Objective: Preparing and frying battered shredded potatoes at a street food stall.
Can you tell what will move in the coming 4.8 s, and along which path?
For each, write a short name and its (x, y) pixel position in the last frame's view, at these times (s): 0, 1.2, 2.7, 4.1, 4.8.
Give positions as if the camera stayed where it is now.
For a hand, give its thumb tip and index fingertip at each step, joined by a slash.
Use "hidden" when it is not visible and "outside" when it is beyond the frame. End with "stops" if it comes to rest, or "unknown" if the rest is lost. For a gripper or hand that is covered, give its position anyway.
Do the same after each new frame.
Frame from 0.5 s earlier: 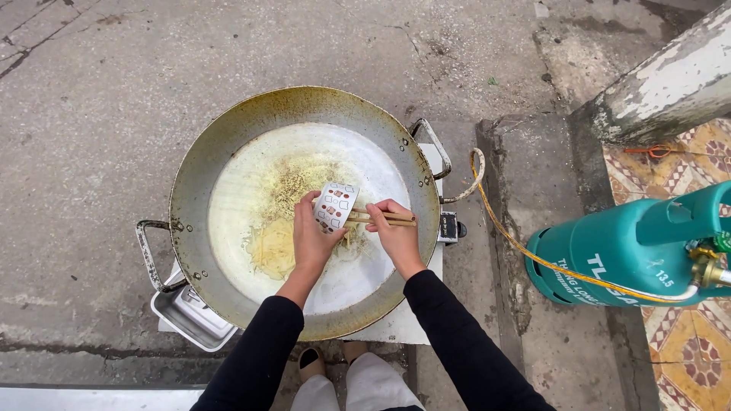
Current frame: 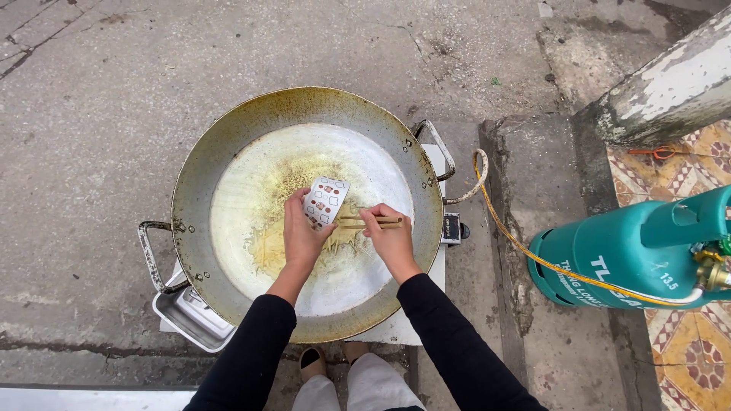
small patterned white bowl: (326, 201) (313, 198) (299, 199) (308, 204) (317, 209)
pair of wooden chopsticks: (367, 221) (369, 242) (352, 226) (383, 230) (392, 225)
left hand: (335, 226)/(307, 188) (325, 225)/(291, 190) (314, 227)/(274, 197) (321, 228)/(279, 202) (324, 234)/(284, 205)
right hand: (360, 211)/(361, 216) (358, 229)/(363, 237) (344, 218)/(347, 224) (373, 220)/(375, 226) (383, 222)/(385, 226)

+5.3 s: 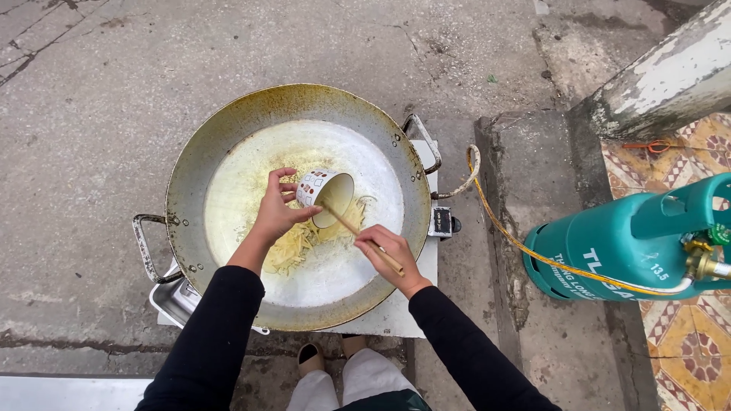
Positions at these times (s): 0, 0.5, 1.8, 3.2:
small patterned white bowl: (324, 195) (330, 195) (301, 184) (287, 183)
pair of wooden chopsticks: (361, 236) (366, 227) (368, 217) (361, 196)
left hand: (317, 211)/(290, 172) (331, 222)/(318, 179) (312, 211)/(280, 182) (300, 206)/(260, 187)
right hand: (357, 238)/(357, 237) (358, 222)/(360, 224) (359, 215)/(361, 220) (352, 189)/(356, 199)

